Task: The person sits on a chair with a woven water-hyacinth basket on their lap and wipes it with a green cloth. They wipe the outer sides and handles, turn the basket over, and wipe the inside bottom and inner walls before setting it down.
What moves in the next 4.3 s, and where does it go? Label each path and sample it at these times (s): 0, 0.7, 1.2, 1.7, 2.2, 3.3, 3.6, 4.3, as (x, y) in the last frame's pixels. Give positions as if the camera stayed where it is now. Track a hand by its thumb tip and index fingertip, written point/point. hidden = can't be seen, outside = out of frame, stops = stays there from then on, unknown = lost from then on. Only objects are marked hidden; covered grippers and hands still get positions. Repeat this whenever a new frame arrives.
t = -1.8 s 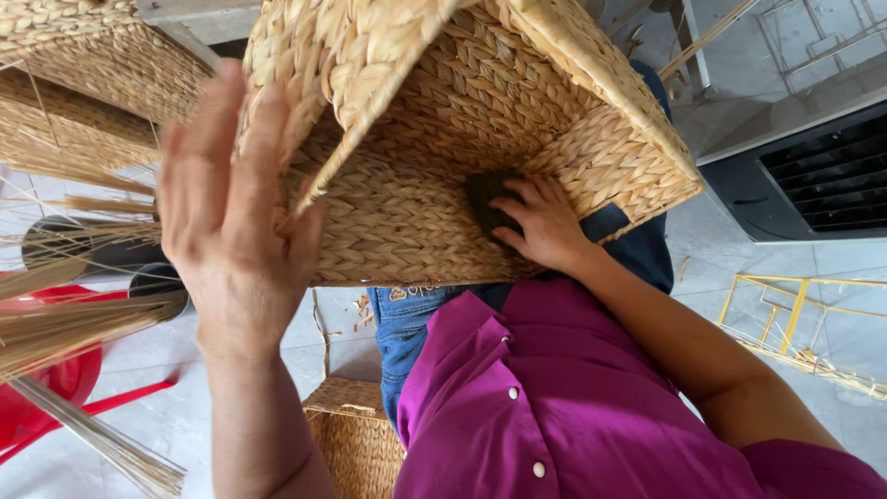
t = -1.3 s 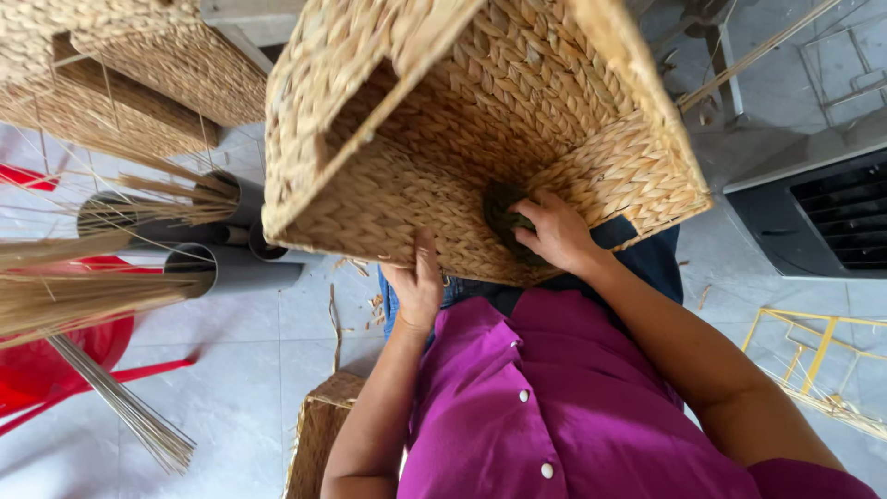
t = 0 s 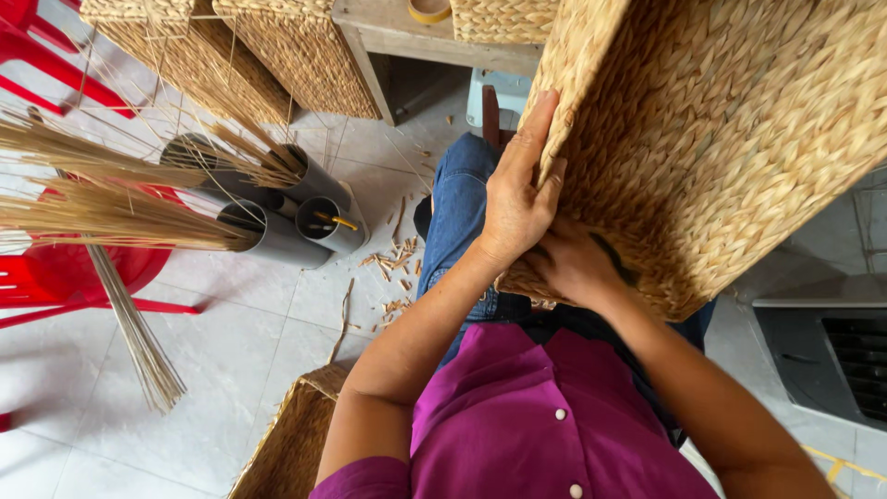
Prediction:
rectangular woven water-hyacinth basket: (686, 132) (685, 135) (688, 145) (683, 151) (683, 141) (692, 141) (684, 136) (676, 148)
green cloth: (604, 259) (604, 263) (572, 253) (611, 246) (587, 263) (611, 253) (613, 276) (601, 243)
left hand: (554, 163)/(545, 95) (550, 173)/(544, 107) (558, 179)/(555, 112) (557, 183)/(552, 116) (547, 180)/(547, 112) (552, 182)/(553, 113) (543, 181)/(543, 111) (532, 272)/(535, 259)
right hand: (534, 256)/(532, 235) (528, 259)/(526, 235) (560, 254)/(558, 231) (625, 262)/(628, 243) (536, 265)/(544, 231) (609, 262)/(617, 242) (524, 251)/(525, 226) (605, 251)/(613, 233)

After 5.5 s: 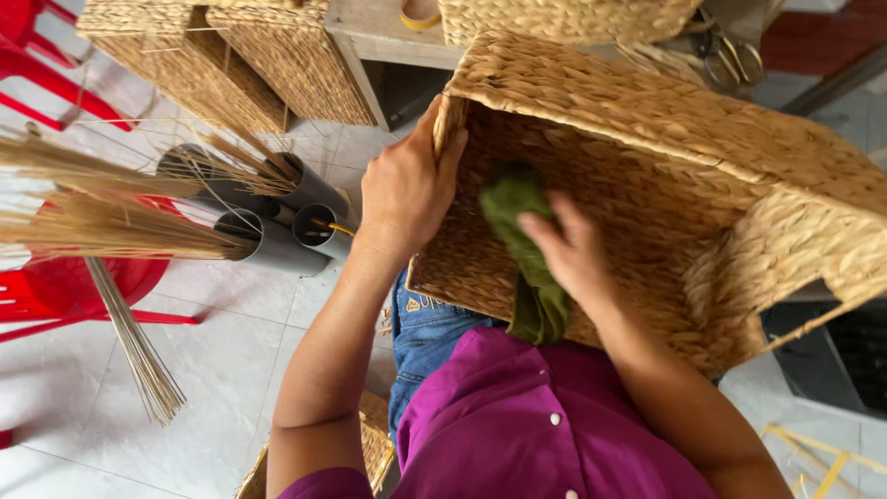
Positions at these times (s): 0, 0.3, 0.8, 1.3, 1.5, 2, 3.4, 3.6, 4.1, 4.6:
green cloth: (528, 249) (476, 250) (571, 256) (569, 254) (632, 267) (491, 256) (590, 257) (472, 256) (636, 275) (485, 256)
left hand: (461, 136)/(441, 95) (465, 135)/(451, 102) (483, 133)/(466, 85) (492, 131)/(472, 78) (503, 124)/(483, 73) (491, 131)/(469, 79) (489, 134)/(477, 83) (481, 133)/(467, 81) (489, 133)/(475, 82) (487, 130)/(466, 78)
right hand: (526, 221)/(526, 200) (489, 276)/(482, 257) (574, 274)/(570, 259) (595, 285)/(588, 263) (652, 292)/(649, 272) (500, 280)/(495, 255) (583, 271)/(584, 254) (472, 268)/(467, 248) (658, 294)/(660, 277) (496, 272)/(489, 246)

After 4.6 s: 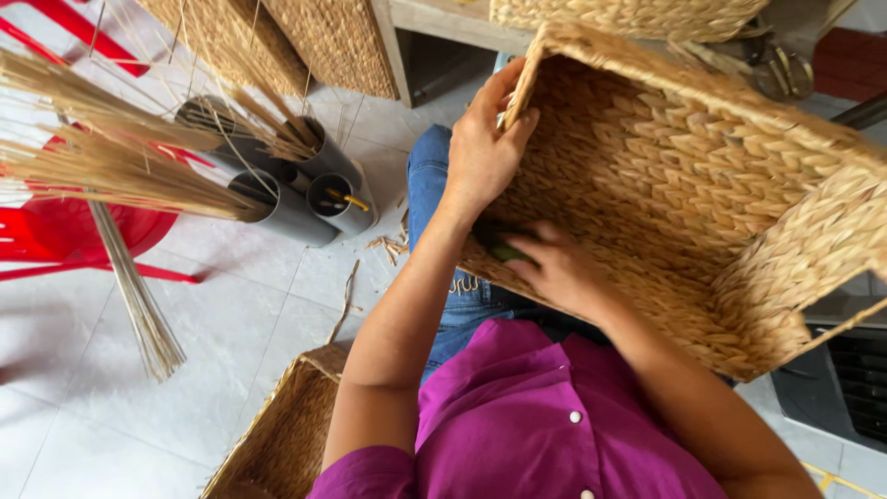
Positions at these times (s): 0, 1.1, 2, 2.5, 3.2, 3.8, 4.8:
rectangular woven water-hyacinth basket: (679, 201) (676, 200) (677, 198) (657, 207) (651, 192) (702, 85) (635, 120)
green cloth: (506, 245) (630, 267) (643, 269) (506, 247) (631, 277) (603, 246) (560, 248)
left hand: (531, 115)/(517, 57) (550, 116)/(533, 59) (531, 128)/(522, 71) (510, 123)/(504, 78) (480, 168)/(490, 126) outside (514, 211)/(491, 152)
right hand: (515, 262)/(510, 236) (649, 291)/(647, 275) (652, 287)/(656, 265) (489, 274)/(485, 249) (645, 295)/(647, 277) (620, 246)/(632, 223) (574, 259)/(562, 238)

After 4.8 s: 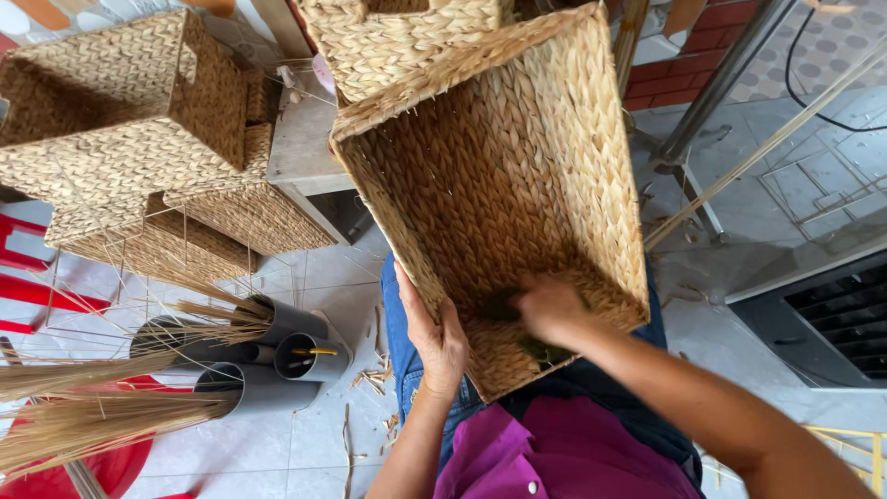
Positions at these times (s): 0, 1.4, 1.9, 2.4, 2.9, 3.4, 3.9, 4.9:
rectangular woven water-hyacinth basket: (499, 194) (506, 194) (502, 193) (502, 193) (512, 202) (521, 193) (539, 194) (538, 193)
green cloth: (516, 312) (508, 310) (539, 318) (561, 297) (564, 290) (547, 307) (585, 295) (548, 301)
left hand: (442, 303)/(396, 265) (443, 301)/(403, 258) (441, 299)/(401, 254) (446, 297)/(405, 258) (446, 301)/(402, 264) (453, 300)/(412, 251) (458, 295)/(419, 245) (461, 299)/(421, 249)
right hand: (532, 317)/(514, 302) (533, 318)/(512, 305) (484, 345)/(469, 332) (542, 323)/(528, 306) (571, 301)/(566, 286) (500, 341)/(493, 326) (526, 327)/(520, 315) (525, 328)/(518, 311)

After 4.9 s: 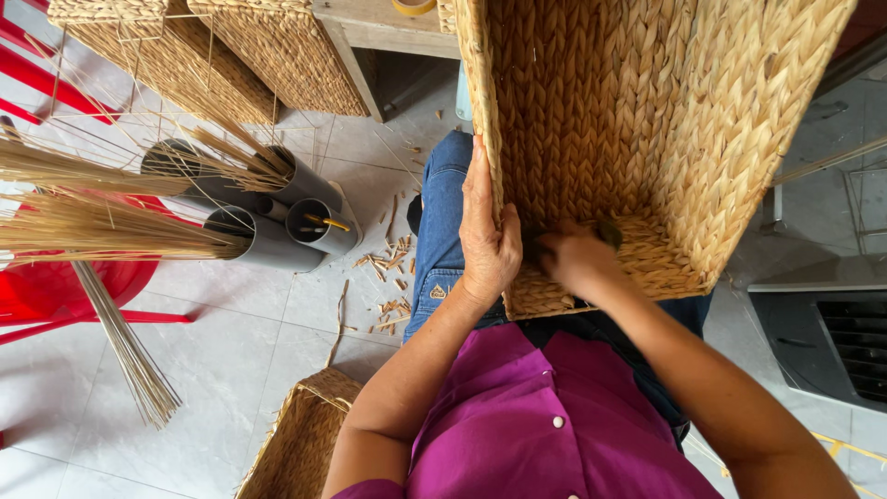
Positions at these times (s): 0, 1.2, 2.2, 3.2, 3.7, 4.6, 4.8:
rectangular woven water-hyacinth basket: (631, 118) (644, 219) (657, 178) (659, 188) (608, 179) stops
green cloth: (575, 240) (513, 276) (645, 237) (655, 233) (565, 238) (573, 232) (575, 230)
left hand: (498, 213)/(478, 146) (657, 165)/(760, 170) (461, 190)/(434, 127) (458, 190)/(433, 134) (443, 170)/(420, 109) stops
right hand: (543, 260)/(541, 241) (514, 265)/(517, 238) (671, 237)/(666, 217) (676, 245)/(675, 232) (486, 251)/(477, 234) (492, 248)/(487, 229) (492, 249)/(485, 229)

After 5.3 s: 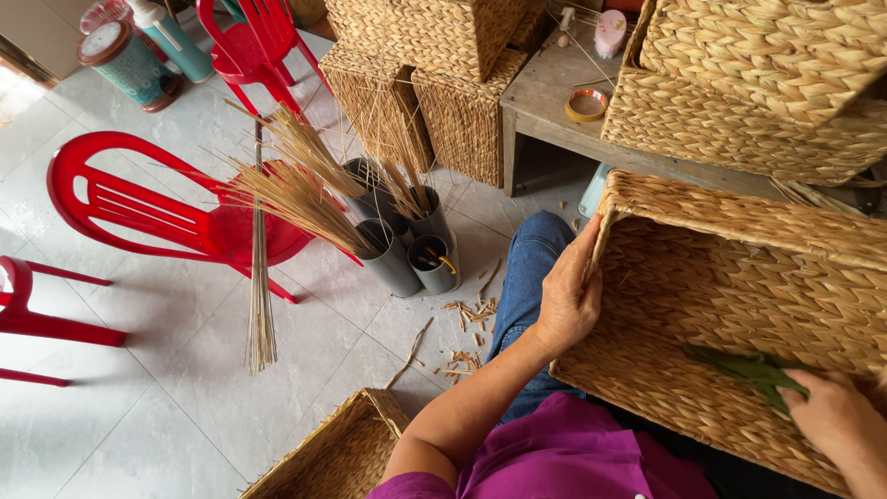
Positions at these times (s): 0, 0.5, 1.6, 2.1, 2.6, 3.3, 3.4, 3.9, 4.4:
rectangular woven water-hyacinth basket: (748, 326) (750, 323) (789, 339) (759, 324) (768, 326) (778, 330) (768, 340) (762, 338) (747, 331)
green cloth: (753, 374) hidden (611, 350) (694, 351) (690, 353) (571, 347) (595, 357) (764, 405) (707, 399)
left hand: (590, 270)/(594, 217) (586, 265)/(590, 212) (584, 270)/(580, 223) (591, 265)/(594, 212) (589, 264)/(587, 214) (574, 271)/(564, 216) (572, 276)/(560, 225) (581, 270)/(565, 224) (566, 347)/(555, 316)
right hand: (790, 394)/(790, 380) (587, 345)/(584, 332) (616, 374)/(612, 356) (696, 371)/(697, 360) (713, 375)/(715, 358) (567, 380)/(566, 361) (613, 396)/(610, 374) (716, 414)/(719, 404) (711, 411)/(720, 391)

